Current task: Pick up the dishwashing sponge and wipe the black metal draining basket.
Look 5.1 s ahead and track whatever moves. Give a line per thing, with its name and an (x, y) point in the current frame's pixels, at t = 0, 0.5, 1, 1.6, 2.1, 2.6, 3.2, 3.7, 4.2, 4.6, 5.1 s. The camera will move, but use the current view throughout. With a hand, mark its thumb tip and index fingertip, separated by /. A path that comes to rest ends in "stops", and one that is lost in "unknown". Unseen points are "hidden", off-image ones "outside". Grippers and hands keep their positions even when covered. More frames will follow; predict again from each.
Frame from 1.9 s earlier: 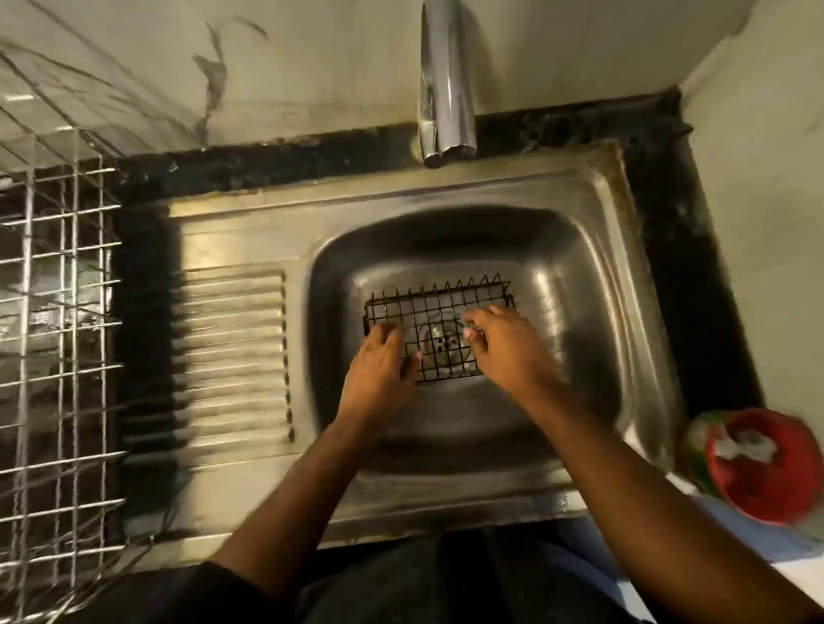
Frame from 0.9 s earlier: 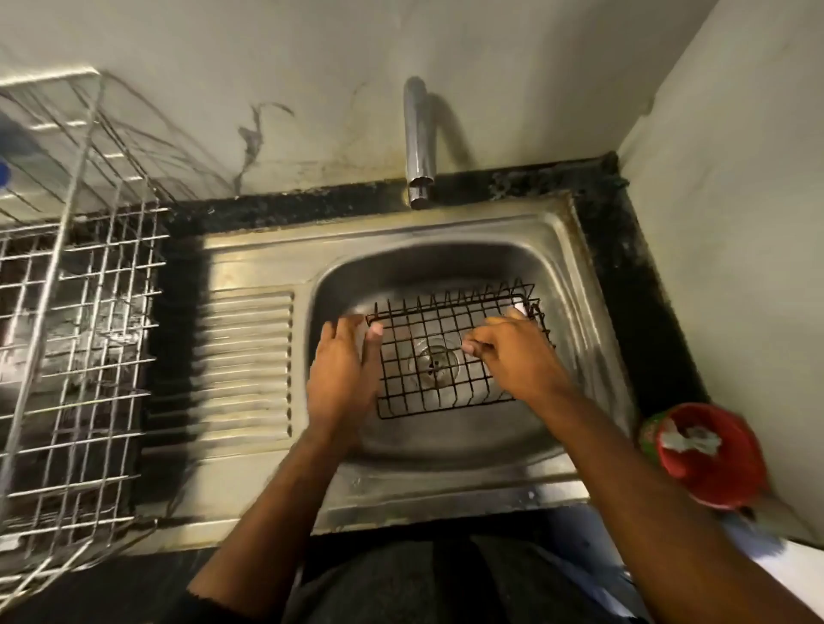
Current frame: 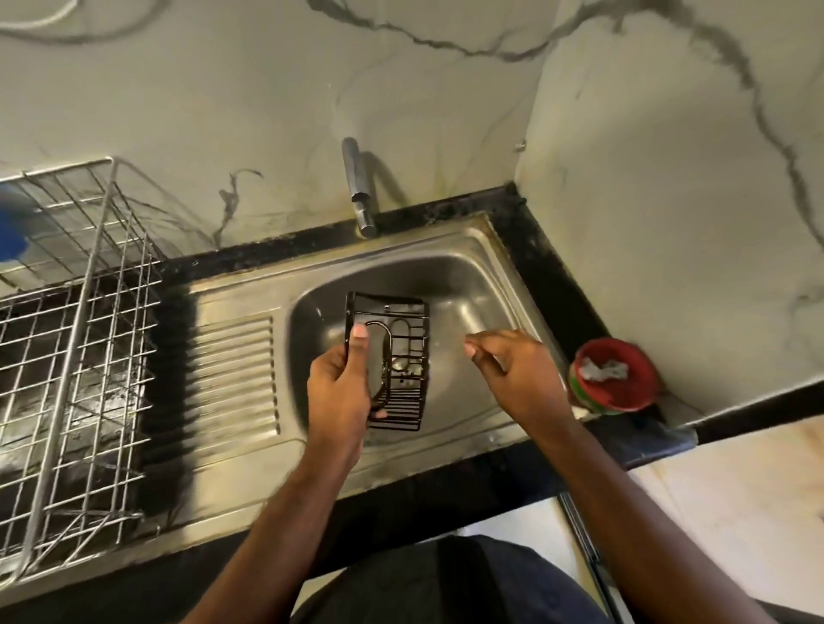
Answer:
black wire draining basket: (390, 362) (483, 352) (520, 359) (485, 340) (482, 335) (442, 339) (409, 335) (419, 346) (404, 305) (384, 282) (368, 288)
small pale green sponge: (603, 371) (603, 371) (603, 371) (599, 365) (596, 359) (504, 295) (467, 282) (451, 304) (438, 269) (419, 262) (407, 263)
left hand: (361, 325)/(381, 367) (455, 307)/(457, 366) (488, 310)/(494, 355) (452, 302)/(460, 341) (452, 300)/(460, 339) (405, 301)/(421, 341) (373, 292)/(386, 346) (383, 301)/(388, 348) (357, 244)/(363, 271) (373, 211)/(356, 206) (363, 219)/(357, 218)
right hand: (470, 347)/(466, 339) (569, 367)/(563, 357) (650, 385)/(647, 365) (590, 374)/(597, 354) (594, 362)/(597, 358) (506, 309)/(515, 291) (475, 285)/(464, 261) (450, 287)/(436, 291) (411, 265)/(431, 288) (390, 253)/(406, 274) (378, 256)/(397, 278)

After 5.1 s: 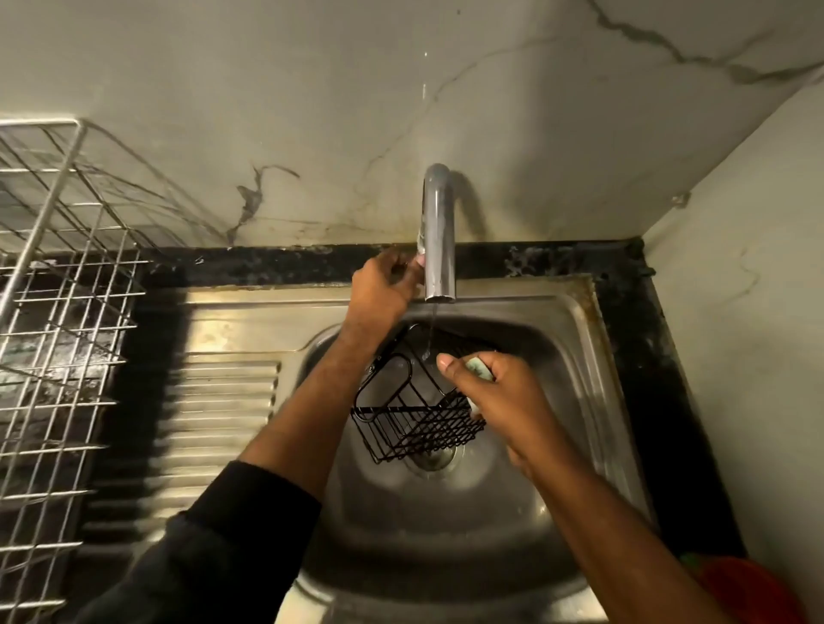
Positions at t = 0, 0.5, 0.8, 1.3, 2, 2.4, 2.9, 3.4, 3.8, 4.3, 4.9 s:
black wire draining basket: (415, 399) (387, 444) (364, 453) (347, 454) (333, 486) (346, 488) (342, 511) (331, 538) (336, 557) (339, 520) (319, 569)
small pale green sponge: (478, 369) (455, 368) (431, 343) (417, 341) (392, 378) (377, 399) (362, 474) (374, 483) (478, 414) (457, 439) (422, 481)
left hand: (427, 273)/(418, 266) (376, 349)/(389, 378) (336, 382)/(354, 412) (335, 396)/(342, 422) (286, 411)/(304, 470) (283, 416)/(299, 472) (260, 444)/(276, 478) (226, 449)/(227, 516) (218, 469)/(212, 552) (196, 471)/(262, 507) (310, 428)/(328, 482)
right hand: (440, 357)/(458, 387) (419, 355)/(428, 374) (428, 319)/(409, 313) (420, 327)/(393, 313) (373, 435)/(309, 420) (425, 407)/(375, 386) (398, 489)/(348, 455) (411, 493)/(365, 458) (487, 414)/(460, 396) (439, 451)/(436, 444) (416, 494)/(408, 468)

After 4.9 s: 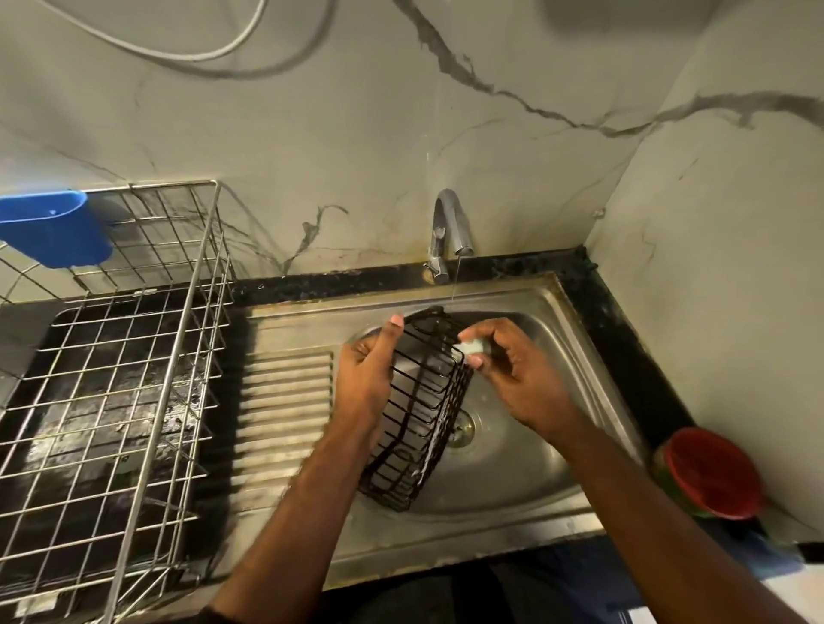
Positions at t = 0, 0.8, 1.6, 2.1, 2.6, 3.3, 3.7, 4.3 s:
black wire draining basket: (416, 409) (456, 393) (462, 393) (459, 379) (454, 389) (467, 403) (501, 392) (474, 385)
small pale green sponge: (472, 347) (486, 330) (484, 319) (472, 322) (501, 339) (498, 328) (462, 338) (502, 328)
left hand: (403, 316)/(416, 352) (436, 324)/(450, 379) (381, 338)/(398, 355) (361, 330)/(387, 346) (352, 345)/(384, 358) (399, 333)/(411, 370) (411, 330)/(442, 368) (396, 337)/(410, 385)
right hand: (470, 358)/(463, 340) (502, 331)/(479, 314) (507, 335)/(492, 314) (496, 339)/(479, 312) (497, 344)/(483, 329) (509, 331)/(488, 315) (462, 382)/(428, 355) (528, 342)/(486, 311)

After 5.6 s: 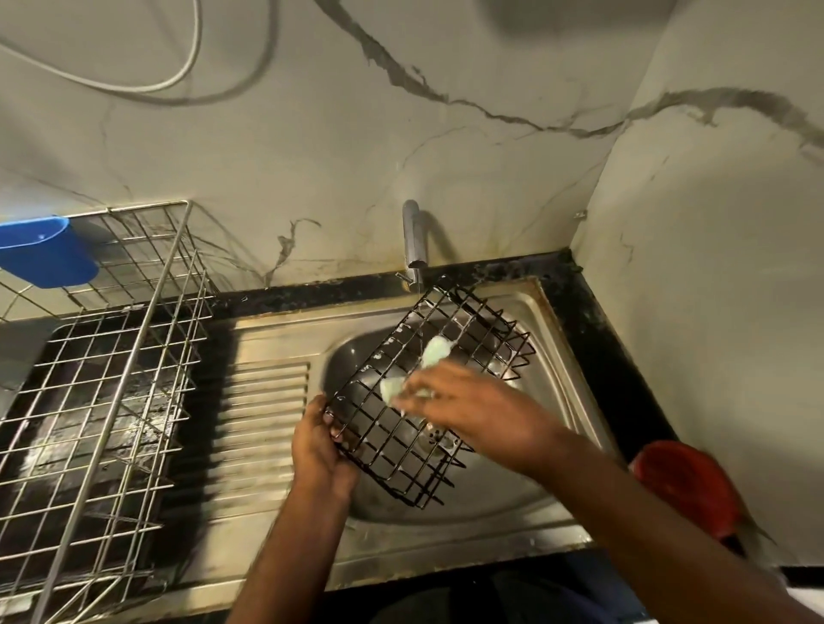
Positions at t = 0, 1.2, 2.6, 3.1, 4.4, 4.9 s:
black wire draining basket: (429, 392) (463, 400) (430, 406) (433, 411) (450, 391) (419, 403)
small pale green sponge: (418, 368) (525, 358) (474, 336) (438, 359) (507, 322) (480, 380)
left hand: (326, 395)/(330, 416) (353, 388)/(371, 411) (378, 325)/(382, 366) (355, 336)/(365, 361) (361, 339)/(375, 351) (367, 337)/(393, 366)
right hand: (440, 407)/(391, 393) (518, 287)/(506, 325) (493, 311)/(470, 298) (442, 378)/(429, 327) (505, 311)/(485, 322) (443, 403)/(456, 392)

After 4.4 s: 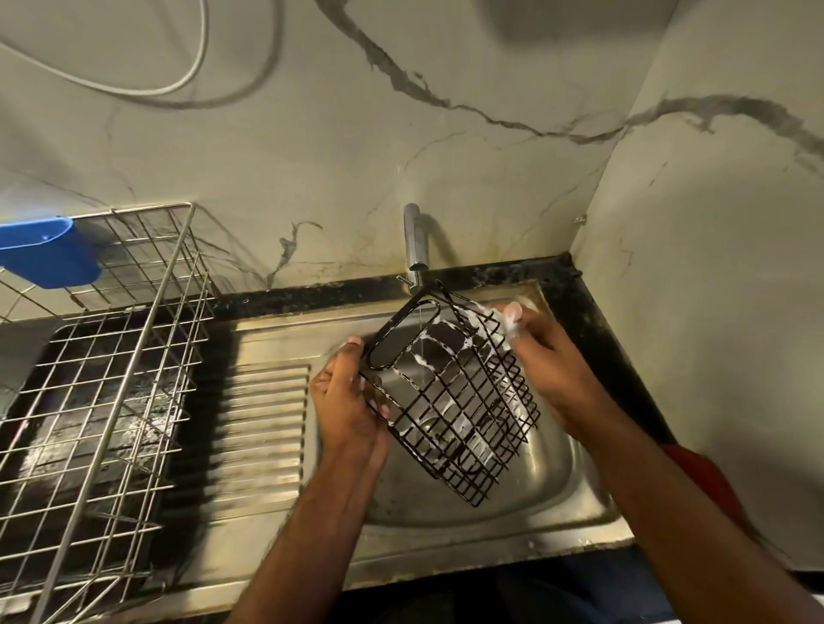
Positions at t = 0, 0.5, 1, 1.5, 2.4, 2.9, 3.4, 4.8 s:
black wire draining basket: (451, 392) (419, 404) (443, 398) (451, 395) (459, 394) (462, 400) (452, 390) (438, 368)
small pale green sponge: (507, 324) (480, 382) (472, 349) (449, 377) (532, 321) (412, 377) (547, 313) (515, 307)
left hand: (362, 341)/(376, 353) (368, 339)/(394, 368) (378, 338)/(358, 379) (377, 338)/(361, 383) (377, 347)/(365, 392) (376, 337)/(390, 376) (357, 350)/(356, 386) (350, 384)/(350, 403)
right hand: (505, 313)/(485, 324) (443, 404)/(457, 393) (504, 360)/(478, 327) (480, 387)/(434, 370) (547, 326)/(511, 308) (445, 397)/(399, 391) (565, 319)/(538, 291) (537, 326)/(511, 296)

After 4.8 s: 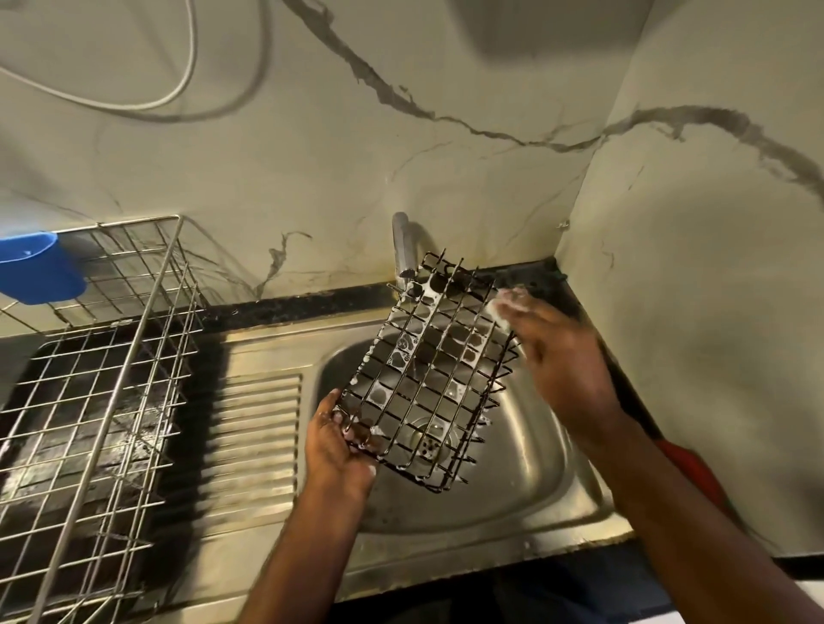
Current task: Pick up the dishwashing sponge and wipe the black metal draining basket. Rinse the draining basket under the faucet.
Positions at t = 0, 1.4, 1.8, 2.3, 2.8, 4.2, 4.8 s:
black wire draining basket: (430, 372) (440, 369) (428, 377) (418, 404) (366, 484) (545, 450) (496, 458)
small pale green sponge: (503, 310) (431, 343) (531, 344) (514, 401) (466, 386) (676, 472) hidden
left hand: (343, 391)/(344, 410) (353, 376)/(357, 392) (343, 392)/(340, 411) (335, 407)/(332, 424) (365, 412)/(338, 469) (549, 429)/(527, 478) (472, 401)/(460, 452)
right hand: (525, 327)/(499, 299) (454, 372)/(415, 344) (545, 357)/(522, 337) (513, 396)/(502, 375) (461, 408)/(464, 357) (688, 467)/(674, 442) (530, 419)/(525, 435)

